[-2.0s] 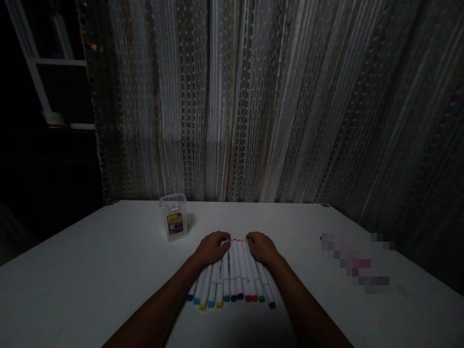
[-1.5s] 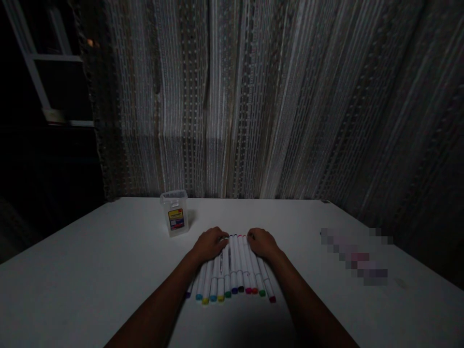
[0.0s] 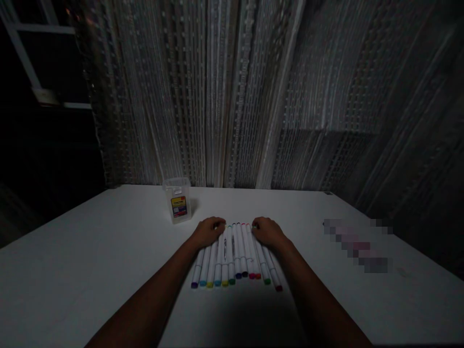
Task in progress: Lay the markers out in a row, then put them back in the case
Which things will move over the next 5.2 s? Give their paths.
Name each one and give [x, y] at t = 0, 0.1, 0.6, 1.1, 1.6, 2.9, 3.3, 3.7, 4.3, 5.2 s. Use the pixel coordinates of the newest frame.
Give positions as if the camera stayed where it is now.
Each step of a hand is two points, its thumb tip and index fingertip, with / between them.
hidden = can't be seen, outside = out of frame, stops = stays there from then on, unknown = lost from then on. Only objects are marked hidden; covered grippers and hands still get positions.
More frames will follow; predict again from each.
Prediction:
green-capped marker: [230, 251] [230, 251] [230, 251] [230, 251] [230, 251] [230, 251] [230, 251] [233, 261] [233, 262] [235, 253]
dark-blue-capped marker: [236, 247] [236, 247] [236, 247] [236, 247] [236, 247] [238, 256] [238, 257] [235, 265] [231, 254] [231, 254]
black-capped marker: [241, 246] [241, 246] [241, 246] [241, 246] [241, 246] [245, 259] [244, 260] [240, 266] [234, 253] [234, 253]
pink-capped marker: [246, 247] [246, 247] [246, 247] [246, 247] [246, 247] [254, 264] [253, 268] stops
orange-red-capped marker: [252, 248] [252, 248] [252, 248] [252, 248] [252, 248] [261, 268] stops
green-capped marker: [260, 254] [260, 254] [258, 252] [261, 254] [261, 257] [269, 277] stops
dark-red-capped marker: [270, 260] [270, 260] [268, 260] [270, 261] [270, 261] [272, 242] [273, 246] [273, 246] [273, 246] hidden
right hand: [255, 228]/[253, 227] [254, 228]/[253, 226] [255, 225]/[253, 225] [257, 230]/[253, 226] [256, 230]/[255, 228] [233, 234]/[233, 225] [237, 234]/[233, 223] [224, 241]/[224, 229] [215, 241]/[218, 231] unknown

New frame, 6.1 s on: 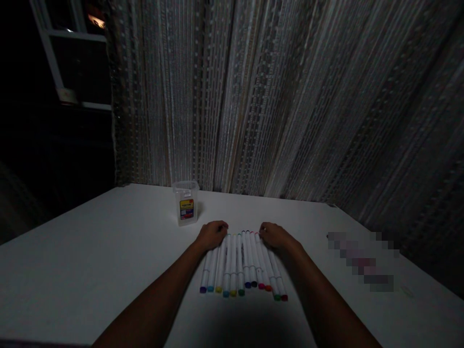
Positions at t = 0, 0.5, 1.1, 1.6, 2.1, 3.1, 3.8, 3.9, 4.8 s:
dark-blue-capped marker: [246, 256] [246, 256] [244, 256] [244, 256] [244, 256] [244, 256] [244, 256] [244, 258] [245, 266]
black-capped marker: [251, 255] [251, 255] [249, 257] [249, 257] [249, 257] [249, 257] [249, 257] [249, 260] [250, 268]
pink-capped marker: [256, 257] [255, 258] [255, 260] [256, 264] [258, 265] stops
orange-red-capped marker: [262, 259] [260, 259] [262, 262] [265, 266] stops
dark-red-capped marker: [275, 268] [276, 266] [280, 270] [282, 274] stops
right hand: [262, 231]/[260, 232] [258, 234]/[256, 234] [251, 233]/[249, 232] [253, 237]/[251, 237] [253, 236]/[252, 239] [265, 238]/[262, 238] [247, 230]/[244, 228] [243, 233]/[239, 228] [241, 236]/[237, 233]

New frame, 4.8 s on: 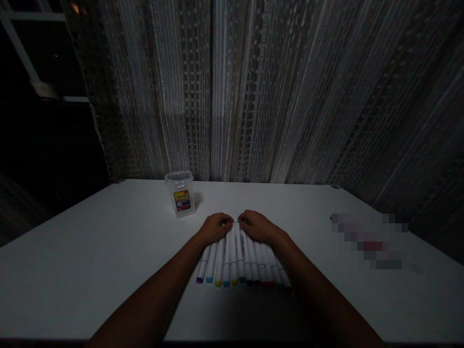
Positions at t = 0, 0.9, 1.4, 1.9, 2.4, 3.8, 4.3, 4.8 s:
purple-capped marker: [207, 251] [205, 252] [208, 251] [210, 252] [210, 249] [210, 252] [206, 270] [211, 257]
sky-blue-capped marker: [213, 250] [213, 250] [214, 250] [216, 251] [216, 251] [216, 251] [213, 267] [218, 259]
yellow-capped marker: [220, 251] [220, 251] [220, 251] [220, 251] [220, 251] [220, 251] [219, 266] [223, 259]
turquoise-capped marker: [227, 251] [227, 251] [227, 251] [227, 251] [227, 251] [227, 251] [226, 266] [230, 256]
yellow-capped marker with printed barrel: [233, 250] [233, 250] [233, 250] [233, 250] [233, 250] [233, 250] [234, 263] [237, 255]
black-capped marker: [252, 254] [253, 254] [253, 254] [253, 254] [253, 254] [253, 254] [253, 254] [249, 239]
pink-capped marker: [259, 257] [259, 257] [259, 257] [259, 257] [259, 257] [259, 257] [259, 257] [262, 248]
green-capped marker: [272, 260] [272, 260] [272, 260] [272, 260] [272, 260] [272, 260] [272, 260] [281, 260]
dark-red-capped marker: [281, 267] [281, 267] [281, 267] [281, 267] [281, 267] [279, 259] [285, 262] [295, 264]
left hand: [230, 224]/[234, 222] [224, 219]/[227, 218] [221, 223]/[224, 224] [217, 220]/[221, 220] [216, 221]/[220, 220] [221, 221]/[223, 222] [246, 239]/[246, 224] [244, 236]/[240, 221]
right hand: [242, 224]/[237, 221] [239, 225]/[233, 219] [240, 224]/[236, 221] [243, 224]/[238, 220] [243, 223]/[238, 219] [268, 226]/[265, 226] [256, 230]/[260, 223] [254, 231]/[261, 221]

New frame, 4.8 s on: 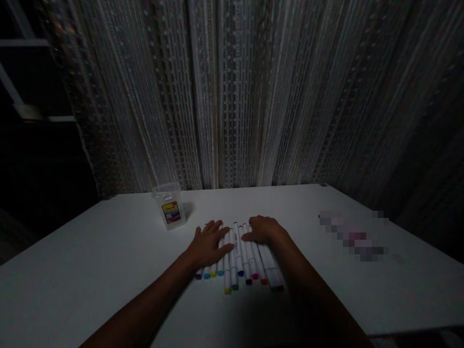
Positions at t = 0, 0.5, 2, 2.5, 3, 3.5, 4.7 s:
clear plastic marker case: [169, 206] [169, 206] [197, 226] [193, 227] [193, 231] [194, 231] [199, 228]
purple-capped marker: [202, 267] [216, 258] [215, 245] stops
sky-blue-capped marker: [208, 268] [222, 256] [220, 243] stops
yellow-capped marker: [214, 267] [228, 253] [225, 242] stops
turquoise-capped marker: [220, 264] [233, 249] [230, 241] stops
yellow-capped marker with printed barrel: [227, 262] [238, 247] stops
green-capped marker: [233, 257] [243, 244] stops
dark-blue-capped marker: [244, 254] [248, 236] [244, 237] [244, 237] hidden hidden [249, 239]
black-capped marker: [239, 245] [253, 242] [250, 232] [243, 187] [193, 208] [192, 215] [195, 219]
pink-capped marker: [250, 252] [261, 249] [262, 256] stops
orange-red-capped marker: [257, 256] [268, 254] [269, 259] stops
green-capped marker: [266, 262] [280, 272] [277, 266] [277, 266] hidden hidden hidden
left hand: [233, 242]/[230, 227] [232, 224]/[230, 210] [195, 220]/[196, 205] [193, 225]/[196, 210] [198, 230]/[200, 213] [199, 230]/[202, 210] [202, 227]/[203, 217]
right hand: [243, 236]/[250, 225] [248, 221]/[253, 217] [244, 217]/[248, 217] [252, 178]/[265, 165] [188, 198]/[185, 195] [189, 205]/[184, 200] [248, 227]/[244, 219]

